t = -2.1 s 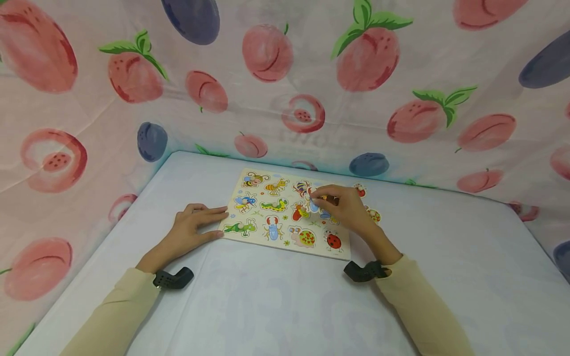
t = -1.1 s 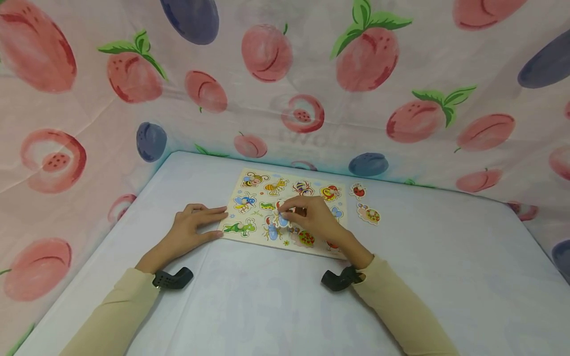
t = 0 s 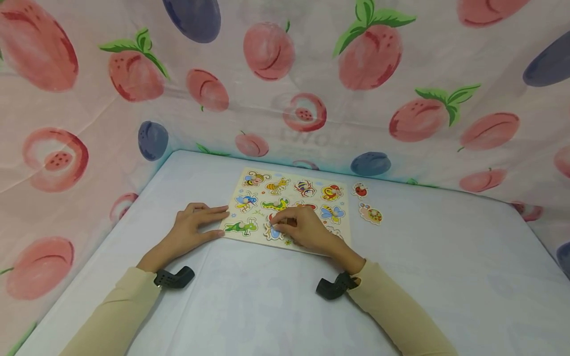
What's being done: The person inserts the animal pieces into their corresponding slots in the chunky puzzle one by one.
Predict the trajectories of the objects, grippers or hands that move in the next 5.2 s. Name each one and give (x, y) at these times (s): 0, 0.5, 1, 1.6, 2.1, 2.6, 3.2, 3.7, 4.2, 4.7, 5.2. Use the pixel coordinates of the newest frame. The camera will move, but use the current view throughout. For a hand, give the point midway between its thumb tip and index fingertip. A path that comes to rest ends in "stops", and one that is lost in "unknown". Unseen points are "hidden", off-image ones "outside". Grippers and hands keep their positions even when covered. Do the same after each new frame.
right hand: (275, 227) (273, 227) (273, 228) (273, 228) (275, 226) (287, 213) (324, 207) (357, 206) (372, 210) stops

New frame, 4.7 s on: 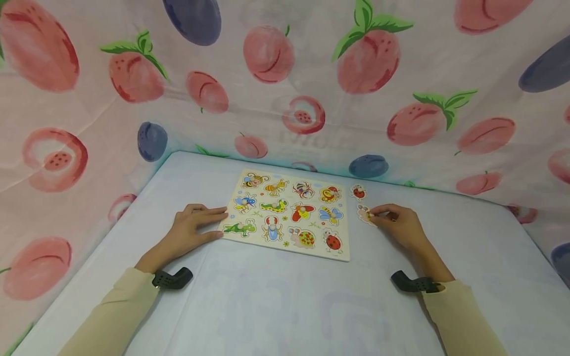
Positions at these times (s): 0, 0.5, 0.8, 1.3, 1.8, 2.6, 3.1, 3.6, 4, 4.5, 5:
yellow snail puzzle piece: (367, 215) (367, 214) (366, 215) (366, 215) (364, 214) (354, 212) (343, 215) (331, 218) (318, 221) (307, 227) (301, 234)
right hand: (372, 215) (371, 215) (371, 215) (371, 215) (368, 213) (359, 212) (347, 214) (335, 218) (324, 223) (313, 228) (306, 233)

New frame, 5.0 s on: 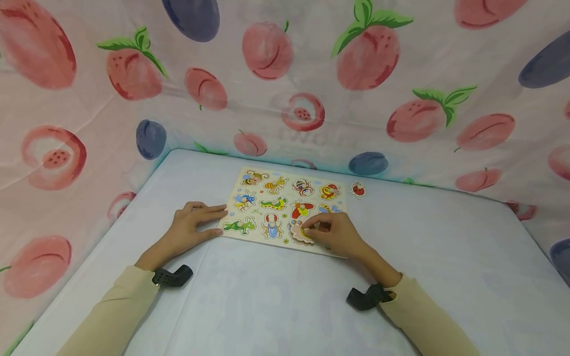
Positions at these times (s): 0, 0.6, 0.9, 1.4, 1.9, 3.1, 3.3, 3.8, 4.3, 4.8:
right hand: (305, 231) (303, 233) (303, 234) (303, 235) (303, 236) (312, 225) (320, 217) (339, 202) (355, 193) (362, 190)

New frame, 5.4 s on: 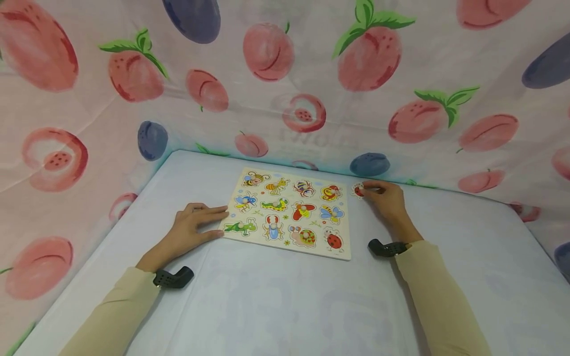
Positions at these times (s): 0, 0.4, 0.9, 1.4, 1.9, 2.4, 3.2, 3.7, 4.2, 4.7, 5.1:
red ladybug puzzle piece: (359, 191) (359, 191) (359, 190) (359, 191) (360, 191) (358, 195) (349, 212) (342, 222) (337, 231) (335, 237) (334, 239)
right hand: (363, 187) (361, 188) (361, 188) (362, 187) (363, 187) (361, 193) (350, 209) (344, 220) (339, 229) (336, 236) (334, 237)

